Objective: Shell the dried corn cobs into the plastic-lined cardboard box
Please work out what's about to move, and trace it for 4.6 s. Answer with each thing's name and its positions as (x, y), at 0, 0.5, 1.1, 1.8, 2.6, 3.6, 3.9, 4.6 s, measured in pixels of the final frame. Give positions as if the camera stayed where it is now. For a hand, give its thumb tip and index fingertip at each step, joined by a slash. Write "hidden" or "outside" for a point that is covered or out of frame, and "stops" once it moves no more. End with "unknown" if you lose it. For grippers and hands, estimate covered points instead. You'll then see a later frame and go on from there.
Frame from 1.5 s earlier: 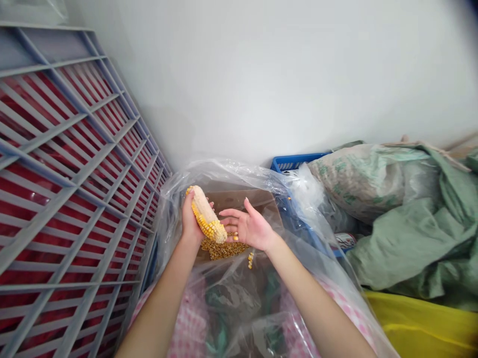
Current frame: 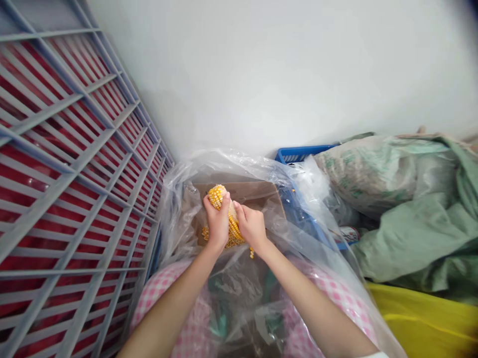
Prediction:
dried yellow corn cob: (226, 210) (222, 205) (232, 215) (230, 210) (234, 213) (237, 214) (236, 210) (212, 204)
left hand: (227, 195)/(218, 195) (224, 193)/(216, 194) (227, 192)/(223, 190) (223, 187)/(220, 188) (218, 184)/(238, 195) (214, 182)/(245, 189) (214, 181)/(229, 183) (200, 177)/(207, 181)
right hand: (236, 204)/(237, 221) (230, 205)/(233, 218) (246, 194)/(239, 219) (248, 191)/(238, 211) (234, 209)/(229, 210) unknown

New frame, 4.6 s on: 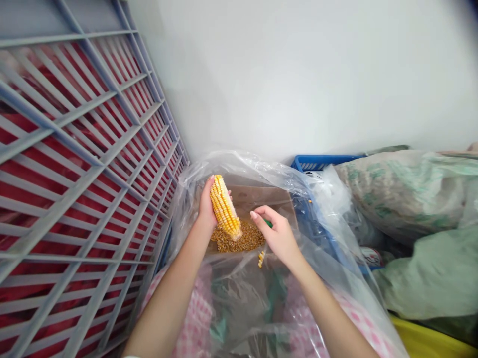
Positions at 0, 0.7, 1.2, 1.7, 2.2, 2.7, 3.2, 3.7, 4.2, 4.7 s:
dried yellow corn cob: (225, 207) (228, 202) (235, 207) (228, 204) (226, 202) (219, 194) (224, 200) (224, 198) (221, 200) (221, 200)
small green-handled screwdriver: (267, 222) (252, 223) (249, 226) (248, 221) (247, 217) (249, 221) (246, 222) (247, 221) (243, 224) (243, 222)
left hand: (216, 178)/(222, 182) (231, 184)/(230, 182) (245, 195)/(241, 189) (219, 178)/(225, 183) (211, 178)/(221, 182) (206, 174)/(215, 175) (212, 179)/(221, 181) (215, 180)/(222, 178) (197, 174)/(213, 179) (198, 174)/(215, 179)
right hand: (253, 214)/(252, 220) (252, 217)/(255, 237) (250, 218)/(253, 237) (249, 219)/(251, 236) (250, 218)/(252, 236) (251, 219)/(255, 238) (248, 223)/(251, 242) (251, 221)/(253, 239) (246, 224)/(246, 241) (246, 225)/(247, 239)

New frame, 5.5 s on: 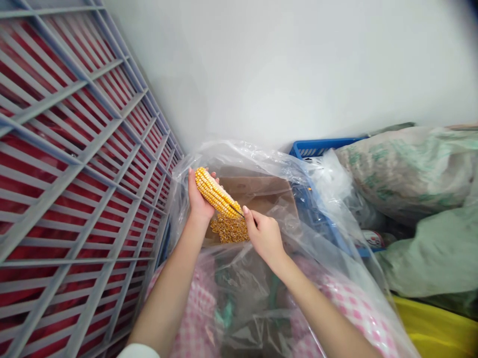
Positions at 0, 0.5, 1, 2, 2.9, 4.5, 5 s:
dried yellow corn cob: (217, 195) (217, 197) (219, 199) (220, 199) (224, 205) (228, 201) (229, 205)
left hand: (190, 170)/(207, 172) (195, 172)/(210, 177) (197, 173)/(210, 180) (201, 171)/(212, 179) (210, 176)/(219, 185) (217, 174)/(227, 181) (222, 179)/(229, 185)

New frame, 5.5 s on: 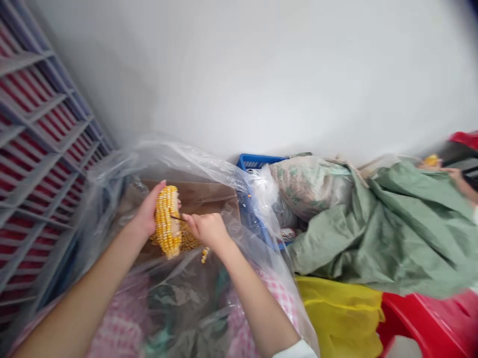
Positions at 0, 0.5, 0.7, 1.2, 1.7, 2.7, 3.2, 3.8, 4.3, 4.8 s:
dried yellow corn cob: (165, 211) (162, 207) (169, 210) (171, 211) (172, 213) (173, 217) (178, 221) (176, 218) (174, 217) (174, 226)
small green-handled screwdriver: (181, 218) (191, 212) (185, 213) (188, 222) (187, 219) (190, 216) (188, 217) (189, 218) (187, 218) (185, 217)
right hand: (185, 219)/(194, 226) (192, 210)/(199, 223) (189, 210)/(192, 224) (191, 216)/(192, 233) (189, 216)/(195, 229) (192, 208)/(198, 231) (192, 219)/(195, 233) (192, 216)/(195, 231) stops

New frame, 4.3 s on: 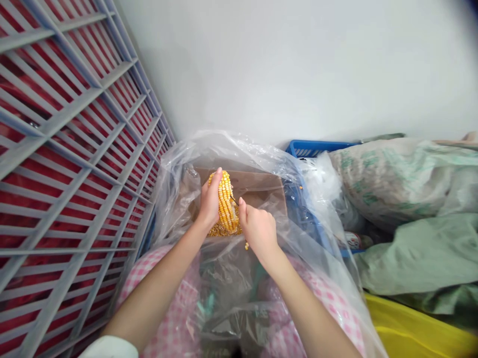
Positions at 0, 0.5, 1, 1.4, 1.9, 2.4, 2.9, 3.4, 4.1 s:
dried yellow corn cob: (226, 202) (226, 210) (222, 200) (225, 203) (230, 211) (226, 204) (230, 208) (223, 209) (225, 203)
small green-handled screwdriver: (238, 204) (235, 203) (245, 199) (241, 201) (237, 199) (243, 194) (242, 198) (247, 190) (244, 196)
left hand: (220, 171)/(225, 181) (220, 172)/(229, 187) (216, 167)/(224, 176) (224, 173)/(228, 181) (224, 174)/(230, 186) (221, 170)/(228, 181) (233, 180)/(234, 190) (223, 168)/(233, 186) (227, 175)/(230, 186)
right hand: (242, 204)/(243, 219) (239, 203)/(241, 214) (249, 194)/(251, 215) (243, 197)/(243, 217) (240, 199)/(240, 211) (245, 192)/(249, 213) (245, 197)/(243, 215) (249, 190)/(252, 208) (246, 188)/(249, 212)

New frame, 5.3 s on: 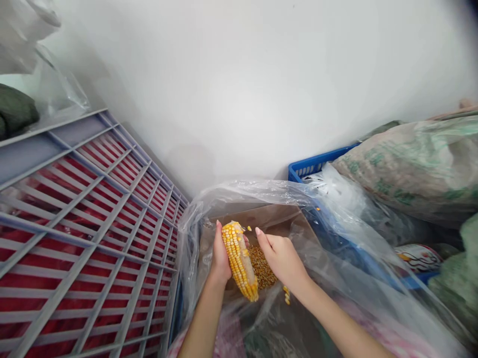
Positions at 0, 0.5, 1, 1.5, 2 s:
dried yellow corn cob: (240, 261) (241, 262) (243, 263) (245, 264) (247, 271)
right hand: (256, 232)/(260, 257) (251, 237)/(249, 255) (254, 237)/(262, 250) (248, 236)/(258, 243) (258, 223)/(257, 237)

